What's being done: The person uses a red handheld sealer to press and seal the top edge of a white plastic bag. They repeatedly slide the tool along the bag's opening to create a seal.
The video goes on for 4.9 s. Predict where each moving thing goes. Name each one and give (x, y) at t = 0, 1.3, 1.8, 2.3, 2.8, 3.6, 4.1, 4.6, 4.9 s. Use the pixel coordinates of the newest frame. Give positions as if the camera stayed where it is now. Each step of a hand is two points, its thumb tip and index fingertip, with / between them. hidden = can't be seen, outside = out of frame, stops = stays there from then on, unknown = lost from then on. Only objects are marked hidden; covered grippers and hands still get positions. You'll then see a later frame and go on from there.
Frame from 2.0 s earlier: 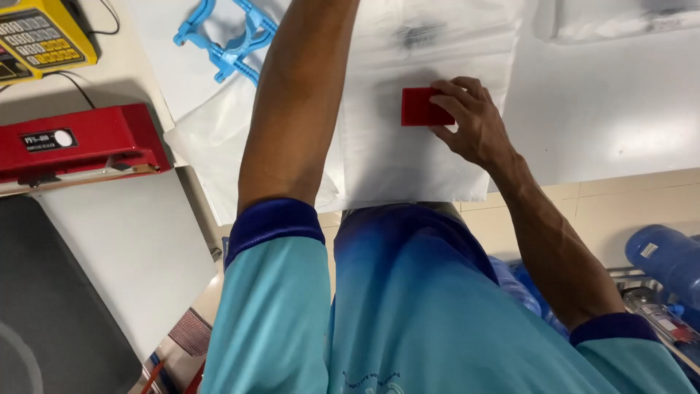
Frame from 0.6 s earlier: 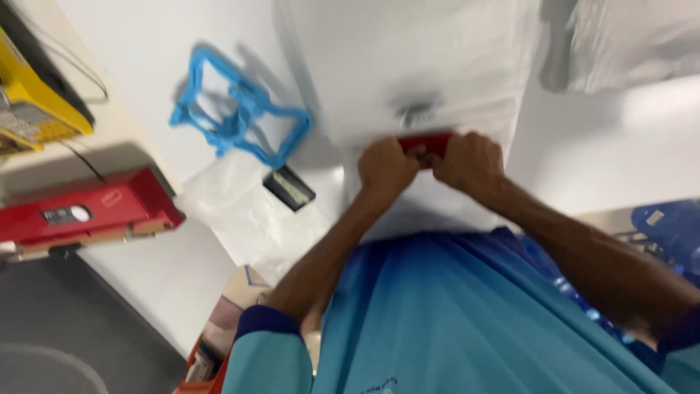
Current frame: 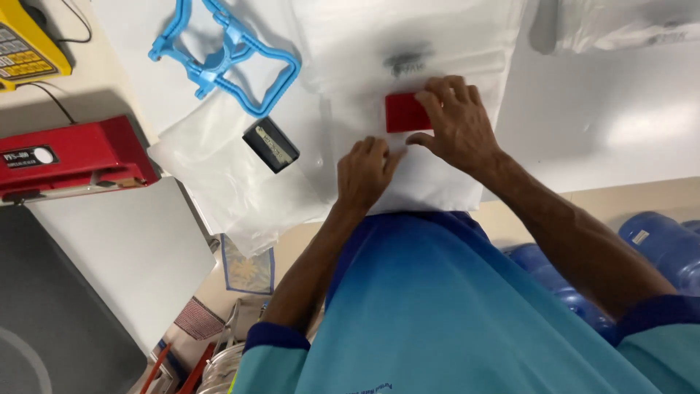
red rectangular stamp tool: (411, 112) (410, 114) (415, 111) (415, 99) (411, 111) (575, 172) (432, 137) (414, 114) (414, 109)
translucent white plastic bag: hidden (411, 151) (411, 151) (411, 151) (411, 151) (411, 145) (418, 37) stops
right hand: (413, 136)/(420, 97) (414, 133)/(414, 104) (415, 123)/(438, 97) (418, 117)/(441, 124) (407, 126)/(439, 89) (558, 192)/(587, 169) (436, 155)/(437, 134) (418, 132)/(419, 109) (419, 132)/(419, 103)

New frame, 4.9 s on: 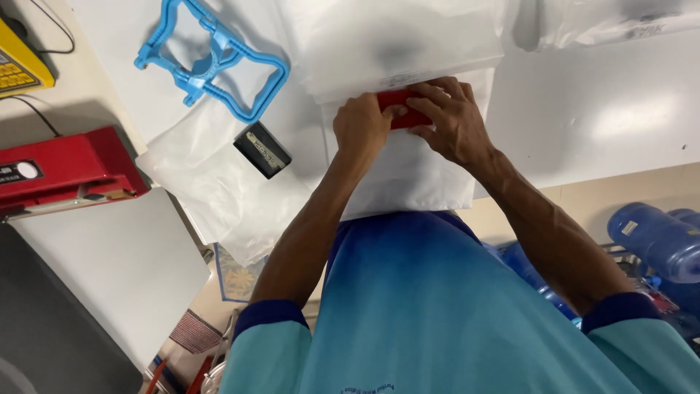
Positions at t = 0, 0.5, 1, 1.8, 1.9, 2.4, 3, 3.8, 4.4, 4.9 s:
red rectangular stamp tool: (404, 108) (408, 104) (408, 113) (553, 117) (479, 152) (404, 114) (411, 113) (410, 117) (546, 98) (407, 127)
translucent white plastic bag: (405, 153) (405, 153) (405, 153) (404, 126) (404, 106) (401, 37) (401, 37) (401, 37) (401, 37) hidden
translucent white plastic bag: hidden hidden hidden hidden (408, 158) (408, 158) (408, 158) (408, 158) (411, 135) (404, 80)
left hand: (396, 111)/(380, 117) (390, 110)/(380, 114) (396, 110)/(378, 123) (381, 134)/(380, 137) unknown
right hand: (410, 131)/(409, 103) (417, 118)/(439, 116) (416, 115)/(440, 113) (534, 143)/(567, 110) (477, 174)/(492, 143) (408, 134)/(410, 104) (414, 126)/(440, 121) (413, 123)/(443, 106) (518, 133)/(543, 101) (412, 147)/(408, 123)

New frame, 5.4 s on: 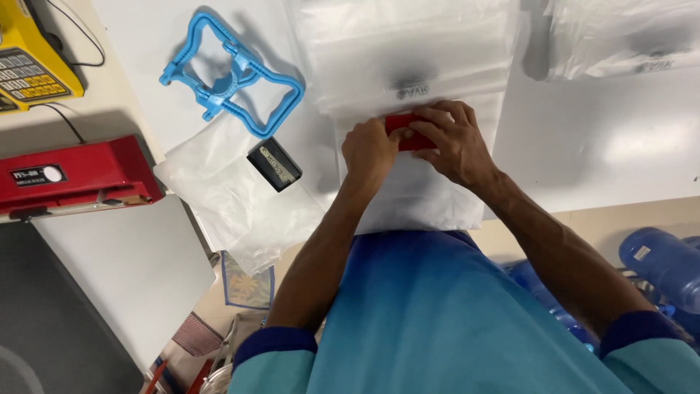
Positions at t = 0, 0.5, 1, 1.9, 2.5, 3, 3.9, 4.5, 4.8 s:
red rectangular stamp tool: (411, 131) (413, 127) (412, 122) (466, 171) (413, 127) (413, 126) (415, 137) (472, 171) (418, 132)
translucent white plastic bag: (413, 170) (413, 170) (413, 170) (411, 96) (410, 50) (410, 50) (410, 50) hidden hidden
translucent white plastic bag: hidden hidden hidden (414, 174) (414, 174) (414, 174) (415, 172) (419, 98) (422, 48)
right hand: (412, 156)/(413, 124) (419, 140)/(442, 142) (416, 139)/(445, 123) (468, 188)/(475, 162) (413, 145)/(414, 122) (420, 133)/(447, 134) (420, 154)/(416, 125) (473, 187)/(479, 164) (423, 151)/(419, 125)

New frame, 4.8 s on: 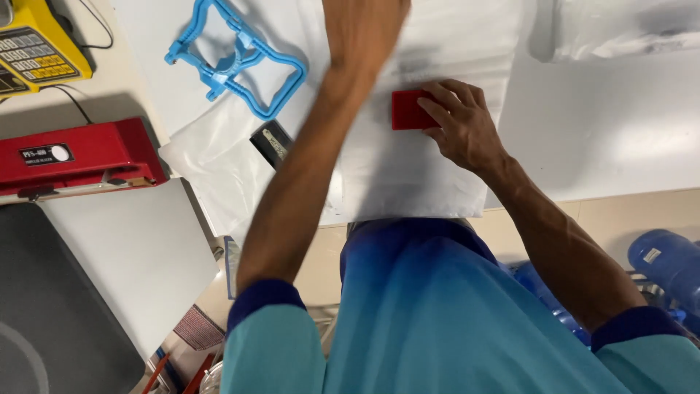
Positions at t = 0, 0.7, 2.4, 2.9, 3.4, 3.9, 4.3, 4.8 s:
red rectangular stamp tool: (418, 109) (423, 110) (424, 118) (420, 107) (424, 108) (422, 115) (564, 69) (421, 116)
translucent white plastic bag: hidden hidden (419, 158) (419, 158) (419, 158) (419, 158) (423, 133) (421, 30)
right hand: (423, 130)/(419, 102) (427, 119)/(453, 118) (428, 137)/(428, 113) (423, 133)/(434, 101) (425, 118)/(452, 123) (423, 144)/(428, 105) (539, 111)/(569, 69) (428, 136)/(426, 113)

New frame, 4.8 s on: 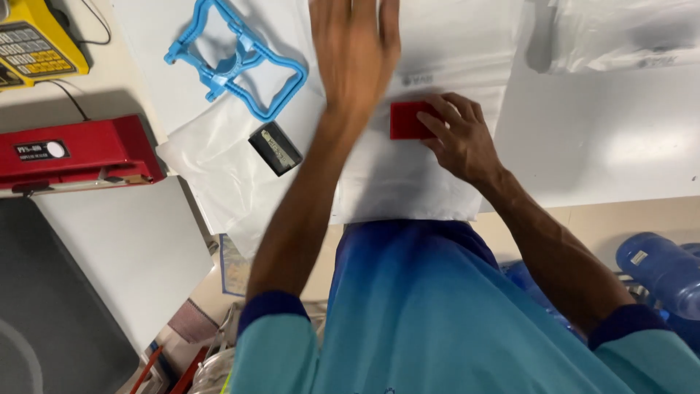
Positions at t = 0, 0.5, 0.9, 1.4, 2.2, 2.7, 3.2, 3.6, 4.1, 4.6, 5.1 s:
red rectangular stamp tool: (417, 120) (421, 113) (418, 113) (416, 117) (466, 159) (420, 123) (418, 122) (419, 121) (419, 112) (418, 123) (560, 150)
translucent white plastic bag: (413, 159) (413, 159) (413, 159) (414, 155) hidden hidden (417, 44) (417, 44) (417, 44) (417, 44) hidden
translucent white plastic bag: hidden hidden hidden hidden (415, 161) (415, 161) (415, 161) (415, 161) (415, 161) (412, 161) (424, 107)
right hand: (423, 140)/(421, 118) (421, 128)/(452, 109) (416, 128)/(443, 131) (421, 144)/(420, 104) (466, 176)/(476, 151) (424, 141)/(423, 117) (421, 141)/(423, 119) (420, 139)/(433, 108) (418, 126)/(442, 135) (412, 148)/(422, 106) (538, 168)/(564, 141)

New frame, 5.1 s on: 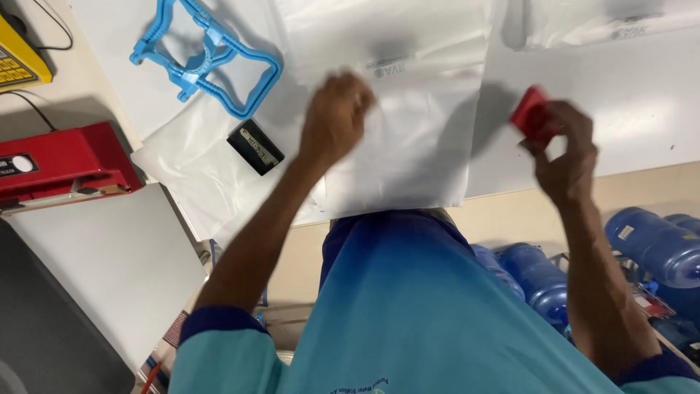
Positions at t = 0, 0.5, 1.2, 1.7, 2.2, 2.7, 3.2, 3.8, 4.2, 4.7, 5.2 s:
red rectangular stamp tool: (535, 117) (389, 105) (395, 105) (393, 93) (390, 106) (402, 111) (479, 149) (521, 142) (537, 146) (462, 138) (432, 113)
translucent white plastic bag: (399, 88) (392, 30) (392, 30) (392, 30) (392, 30) (399, 27) (403, 38) (406, 44) (394, 113) (405, 75) (421, 20)
left hand: (357, 103)/(364, 104) outside (380, 107)/(366, 114) (378, 110)/(365, 114) (370, 55)/(368, 25) (399, 49)/(397, 19) (381, 7)/(387, 16) (402, 61)/(410, 76) (406, 143)/(400, 143) unknown
right hand: (515, 138)/(538, 108) (390, 124)/(387, 96) (397, 109)/(423, 116) (399, 110)/(419, 119) (390, 129)/(390, 94) (396, 134)/(406, 100) (462, 169)/(492, 137) (501, 163)/(540, 133) (514, 166)/(553, 139) (455, 157)/(470, 128) (427, 136)/(439, 99)

